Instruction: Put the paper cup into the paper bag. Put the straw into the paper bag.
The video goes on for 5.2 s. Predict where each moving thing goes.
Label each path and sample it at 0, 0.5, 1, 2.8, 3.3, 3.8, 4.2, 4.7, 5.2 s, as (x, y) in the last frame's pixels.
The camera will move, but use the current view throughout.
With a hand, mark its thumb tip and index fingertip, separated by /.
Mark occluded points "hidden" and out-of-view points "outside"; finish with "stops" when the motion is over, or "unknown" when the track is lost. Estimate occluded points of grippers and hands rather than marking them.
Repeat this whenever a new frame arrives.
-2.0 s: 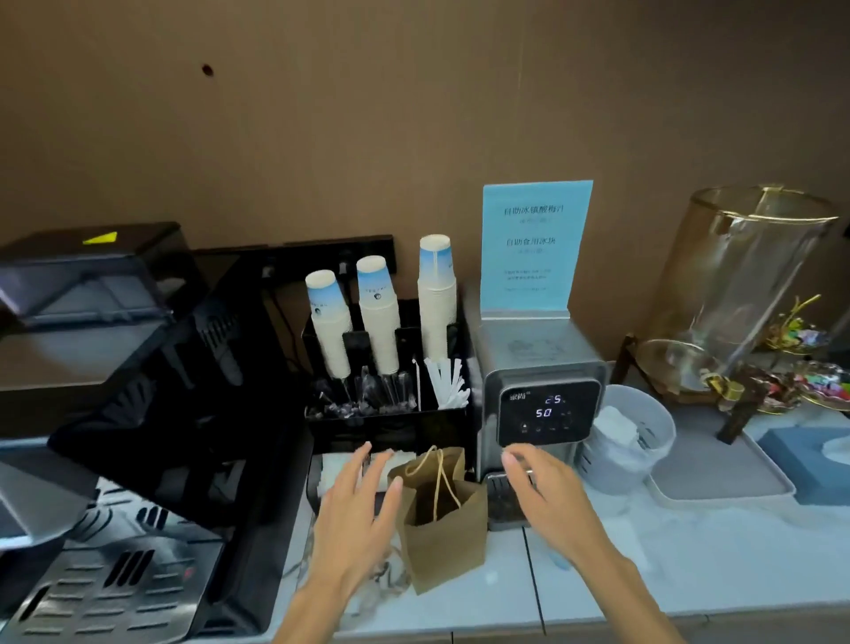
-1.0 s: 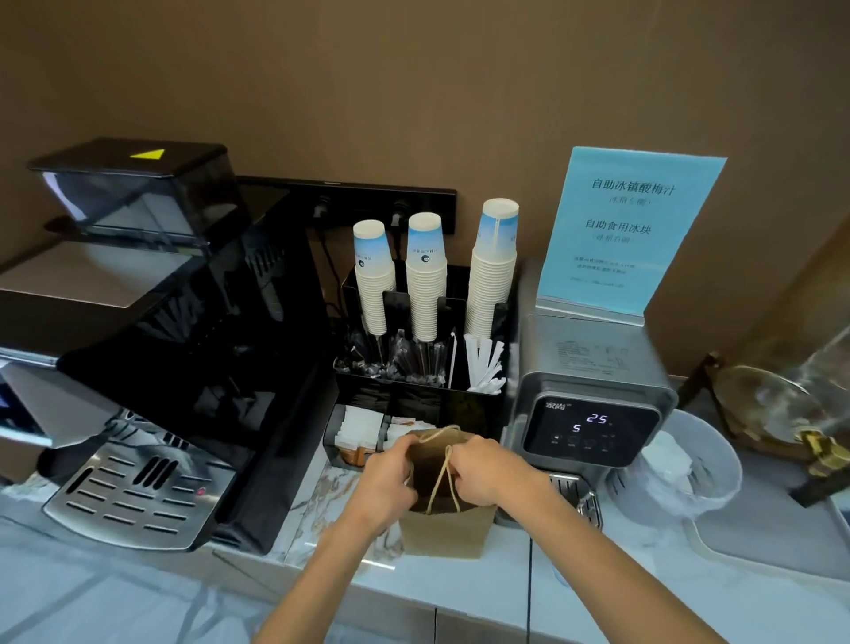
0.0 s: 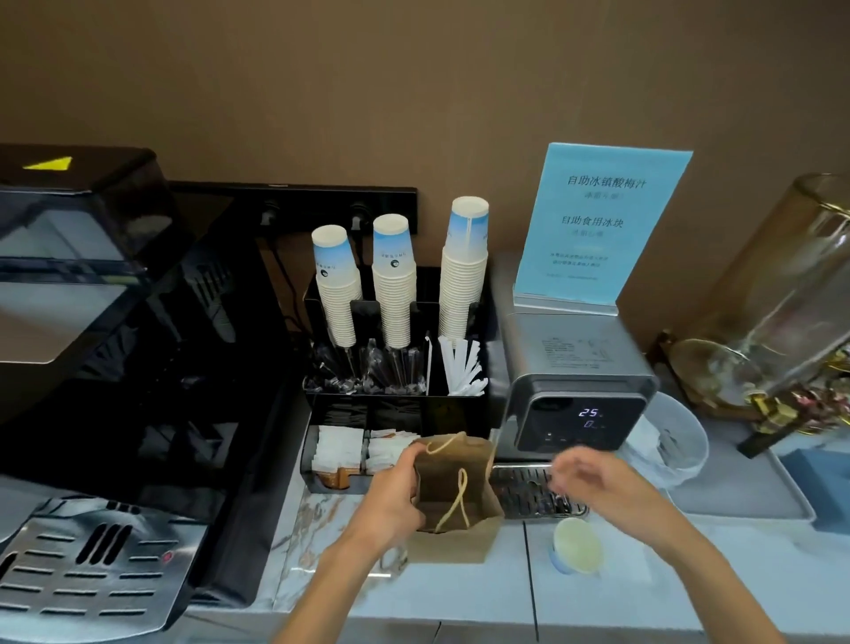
blue and white paper cup: (576, 547) (574, 545) (537, 517) hidden (446, 515) stops
thin black straw: (531, 580) (531, 580) (531, 580) (531, 580) (531, 580) (531, 580) (527, 555) (582, 561) hidden
left hand: (417, 518)/(428, 443) (419, 519)/(429, 443) (420, 517)/(427, 441) (433, 516)/(435, 440) (442, 519)/(437, 441) (444, 521)/(435, 441) (460, 532)/(430, 443) (467, 535)/(432, 444) (465, 539)/(438, 445)
right hand: (552, 485)/(547, 479) (575, 573)/(579, 519) (559, 549)/(548, 487) unknown

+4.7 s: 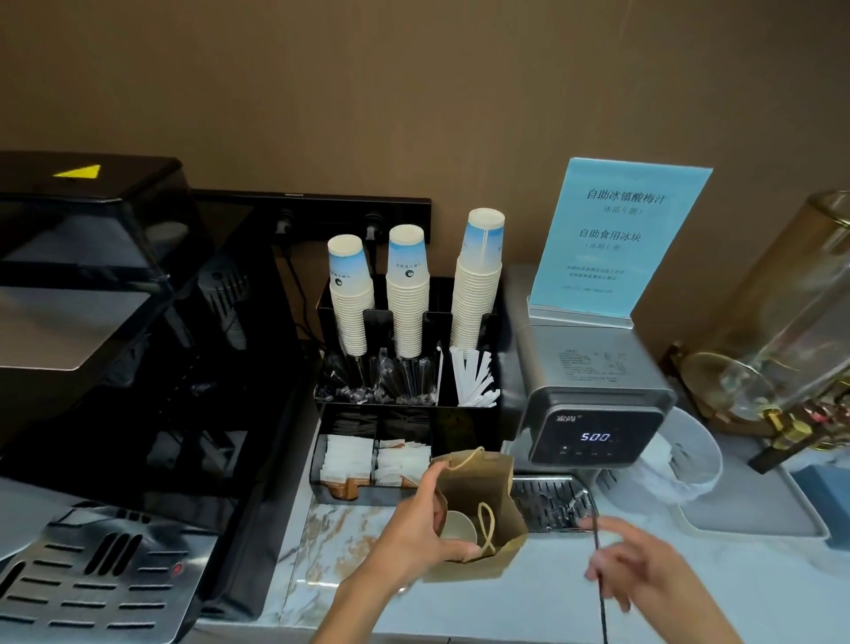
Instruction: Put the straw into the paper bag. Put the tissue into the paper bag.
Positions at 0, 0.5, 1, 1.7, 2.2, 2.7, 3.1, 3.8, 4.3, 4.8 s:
white tissue: (630, 564) (630, 564) (630, 564) (630, 564) (630, 564) (630, 564) (624, 545) (467, 498) hidden hidden
right hand: (606, 575)/(583, 546) (467, 501)/(470, 510) (448, 510)/(434, 488) unknown

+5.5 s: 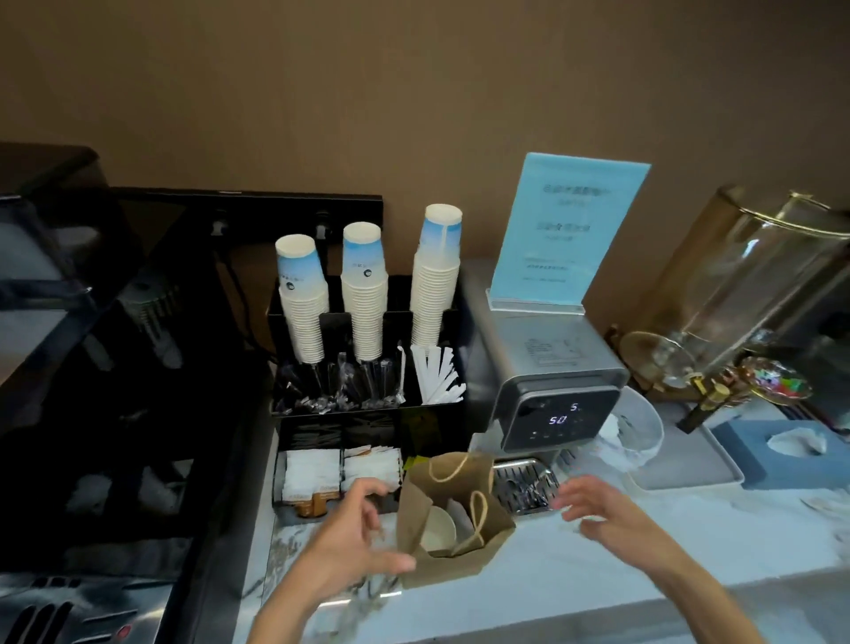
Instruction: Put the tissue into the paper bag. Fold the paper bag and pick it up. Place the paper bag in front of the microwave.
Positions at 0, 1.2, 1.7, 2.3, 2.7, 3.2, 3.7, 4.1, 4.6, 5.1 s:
brown paper bag: (449, 520) (443, 541) (446, 547) (444, 534) (488, 503) (767, 572) outside outside outside outside
left hand: (419, 572)/(394, 491) (438, 528)/(440, 504) (432, 531)/(435, 528) (419, 516)/(421, 525) (458, 459)/(432, 463) (715, 499)/(681, 497) outside outside outside outside
right hand: (594, 537)/(563, 503) (448, 535)/(451, 506) (454, 542)/(465, 541) (477, 520)/(481, 525) (534, 480)/(550, 509) (821, 564)/(825, 591) outside outside outside outside

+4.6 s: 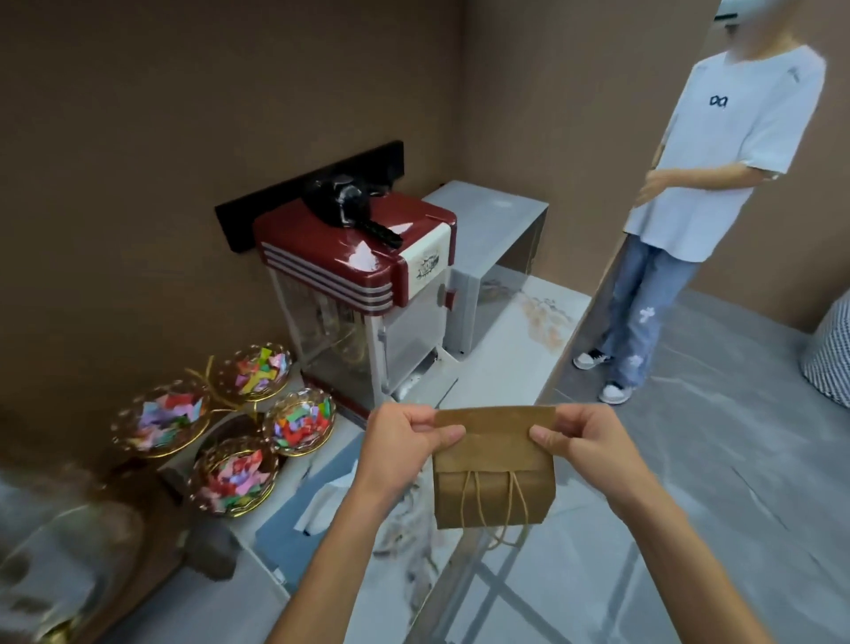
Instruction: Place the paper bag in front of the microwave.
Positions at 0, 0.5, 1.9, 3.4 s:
brown paper bag: (493, 467) (568, 344) (538, 305) (545, 299)
left hand: (460, 436)/(455, 447) (545, 321)/(527, 337) (520, 310)/(523, 313) (527, 298)/(530, 297)
right hand: (530, 430)/(537, 441) (584, 315)/(592, 324) (535, 290)/(531, 293) (540, 277)/(539, 285)

